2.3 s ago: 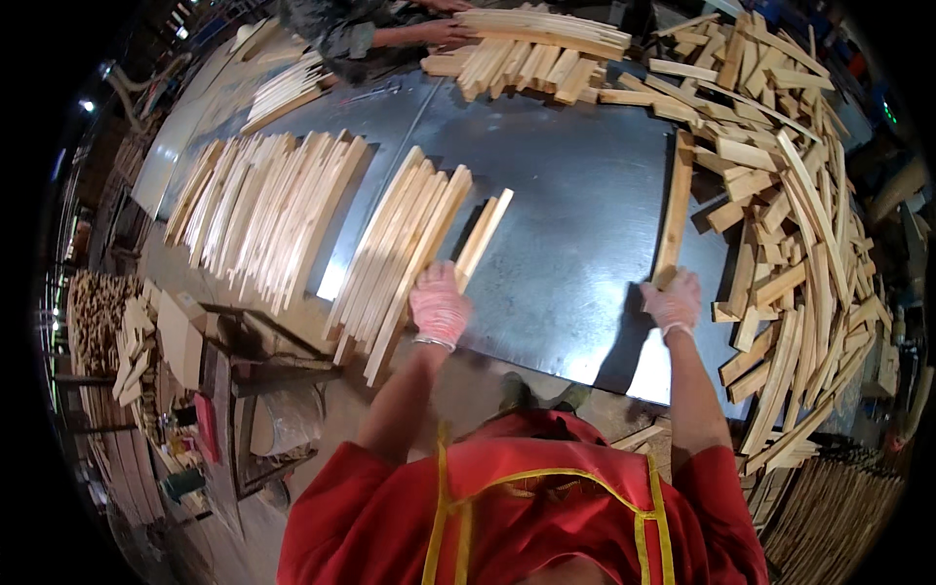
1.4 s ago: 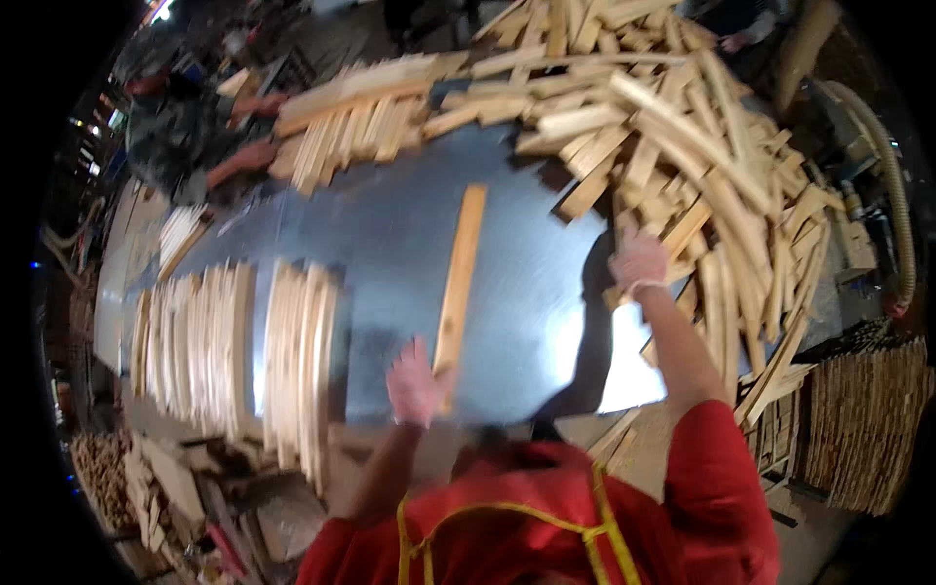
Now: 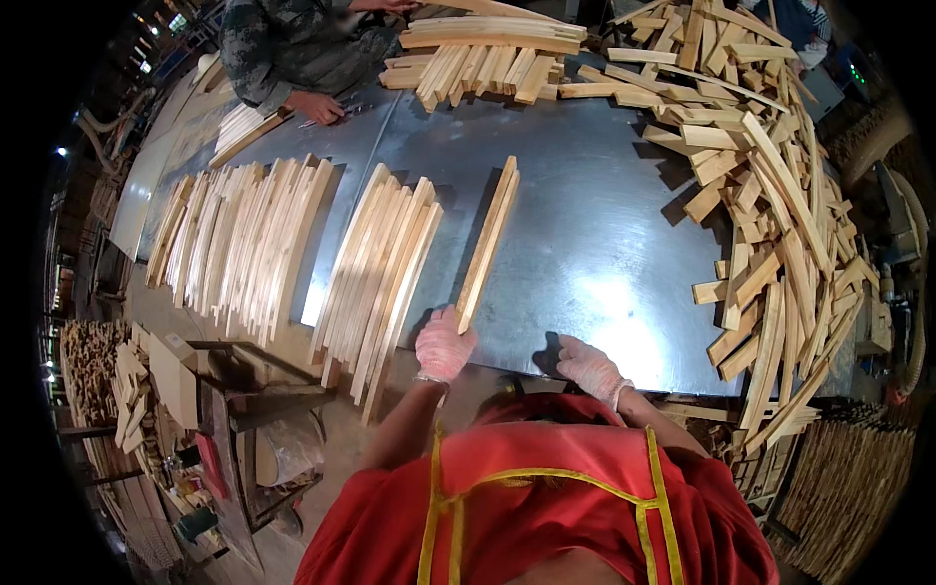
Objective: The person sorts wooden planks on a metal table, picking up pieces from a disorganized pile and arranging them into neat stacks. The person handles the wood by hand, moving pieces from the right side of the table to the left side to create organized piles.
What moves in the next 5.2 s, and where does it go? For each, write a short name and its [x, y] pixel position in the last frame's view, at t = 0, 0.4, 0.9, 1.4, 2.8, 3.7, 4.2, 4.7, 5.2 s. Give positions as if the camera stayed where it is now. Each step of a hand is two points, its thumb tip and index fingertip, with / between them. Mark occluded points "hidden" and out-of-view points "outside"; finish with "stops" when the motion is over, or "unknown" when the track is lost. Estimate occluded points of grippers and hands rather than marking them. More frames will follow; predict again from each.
tan wooden plank: [484, 243] [476, 248] [486, 240] [546, 255] hidden hidden hidden hidden hidden
wooden plank: [493, 249] [487, 253] [571, 258] [557, 254] hidden hidden hidden hidden hidden
short wooden plank: hidden hidden hidden hidden [704, 268] [462, 252] [567, 267] [543, 252] [550, 264]
long wooden plank: hidden hidden hidden hidden [753, 265] [613, 292] [586, 236] [565, 218] [568, 266]
pair of long wooden planks: hidden hidden hidden hidden hidden hidden [809, 403] [808, 395] [807, 380]
left hand: [472, 330]/[454, 315] [475, 334]/[458, 321] [486, 309]/[481, 300] [543, 336]/[540, 318] [650, 295]/[665, 243] [436, 336]/[430, 317] [529, 323]/[520, 273] [511, 305]/[501, 263] [541, 326]/[544, 312]
right hand: [555, 365]/[556, 339] [554, 359]/[551, 334] [585, 337]/[571, 328] [543, 359]/[541, 334] [697, 268]/[686, 253] [621, 290]/[628, 283] [662, 296]/[673, 278] [765, 414]/[775, 431] [754, 425]/[778, 419]

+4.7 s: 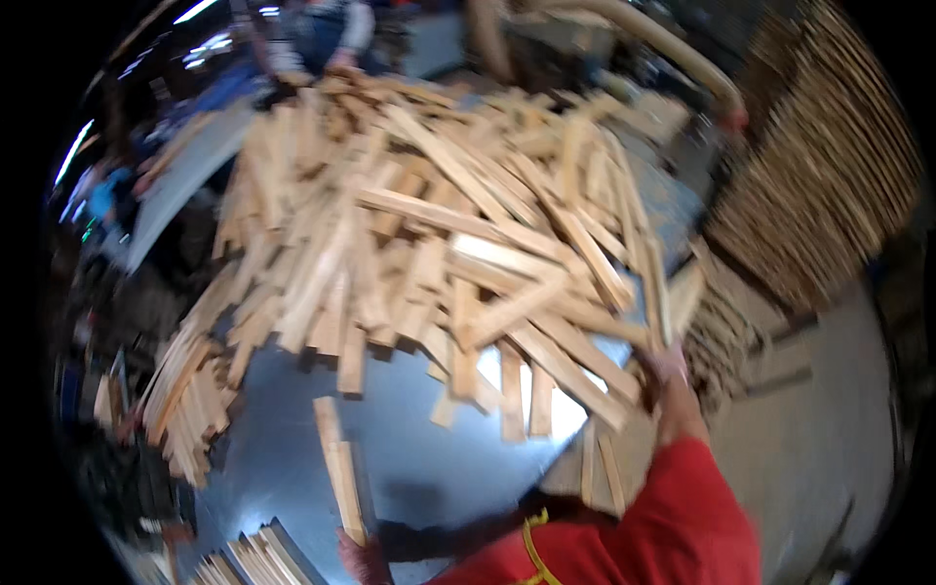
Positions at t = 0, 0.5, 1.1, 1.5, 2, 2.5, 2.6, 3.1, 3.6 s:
short wooden plank: [348, 493] [345, 518] [333, 530] [316, 558] [320, 550] [337, 560] [343, 562] [348, 566] outside
long wooden plank: [331, 456] [354, 506] [331, 523] [319, 549] [314, 536] [341, 556] stops
pair of long wooden planks: [652, 292] [611, 341] [348, 554] [345, 574] [337, 559] [354, 579] stops
long wooden plank: hidden hidden hidden [450, 352] [401, 415] [356, 562] [356, 566] stops
left hand: [374, 544]/[337, 531] [387, 556]/[381, 543] [389, 552]/[349, 549] [374, 571]/[329, 572] [371, 575]/[341, 570] [376, 584]/[369, 576] outside outside outside
right hand: [640, 351]/[669, 337] [623, 412]/[643, 370] outside/[410, 568] [445, 441]/[453, 402] [446, 458]/[443, 413] [404, 583]/[396, 562] outside/[391, 567] outside/[400, 561] outside/[398, 561]

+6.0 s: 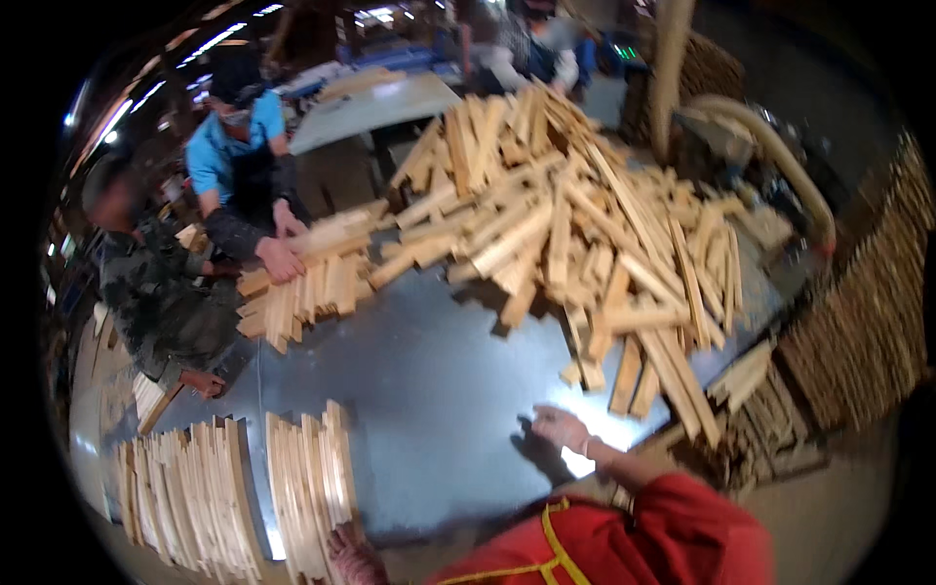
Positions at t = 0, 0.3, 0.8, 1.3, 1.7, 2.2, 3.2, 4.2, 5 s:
short wide wooden plank: [643, 317] [643, 317] [592, 366] [553, 415] [401, 464] [359, 494] hidden hidden hidden
long tan wooden plank: [682, 383] [682, 383] [682, 383] [664, 372] [552, 411] [426, 449] [382, 436] hidden hidden
long wide wooden plank: hidden hidden hidden hidden hidden hidden hidden [563, 235] [538, 261]
left hand: [367, 537]/[346, 518] [392, 525]/[365, 502] [528, 459]/[510, 425] [517, 471]/[501, 437] [418, 523]/[398, 513] [446, 520]/[417, 510] [408, 512]/[392, 493] [500, 362]/[484, 334] [534, 272]/[515, 261]
right hand: [540, 426]/[544, 407] [596, 368]/[598, 348] [577, 383]/[575, 366] [664, 372]/[678, 368] [551, 397]/[549, 393] [426, 467]/[430, 465] [512, 436]/[501, 427] [572, 245]/[579, 247] [536, 271]/[547, 264]

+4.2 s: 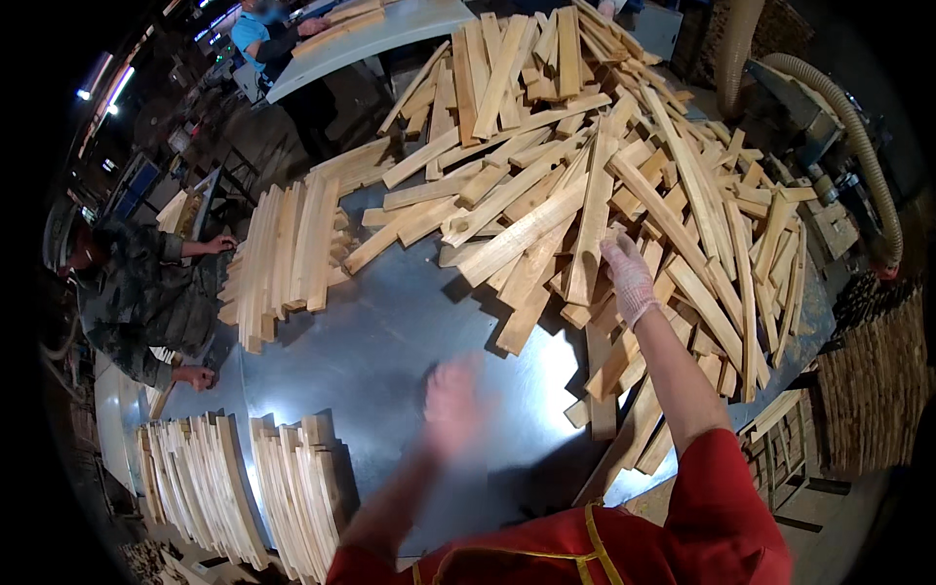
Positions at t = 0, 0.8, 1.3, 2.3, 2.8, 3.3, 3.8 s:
pale wooden plank: hidden [498, 251] [440, 454] [370, 435] [359, 428] [358, 495] [345, 512]
long wide wooden plank: [592, 216] [552, 255] [466, 434] [411, 440] [383, 465] [366, 510] [346, 538]
long pale wooden plank: hidden hidden [456, 346] [442, 379] [442, 379] [442, 379] [449, 386]
knotty wooden plank: hidden hidden [493, 404] [445, 431] [448, 414] [413, 440] [413, 440]
left hand: [488, 393]/[469, 357] [545, 274]/[523, 246] [450, 500]/[446, 481] [455, 513]/[416, 488] [408, 522]/[415, 506] [398, 568]/[381, 555] outside/[351, 575]
right hand: [602, 237]/[613, 232] [547, 274]/[567, 254] [487, 486]/[496, 445] [434, 332]/[447, 282] [456, 449]/[458, 404] [401, 532]/[394, 507] [419, 497]/[420, 459]

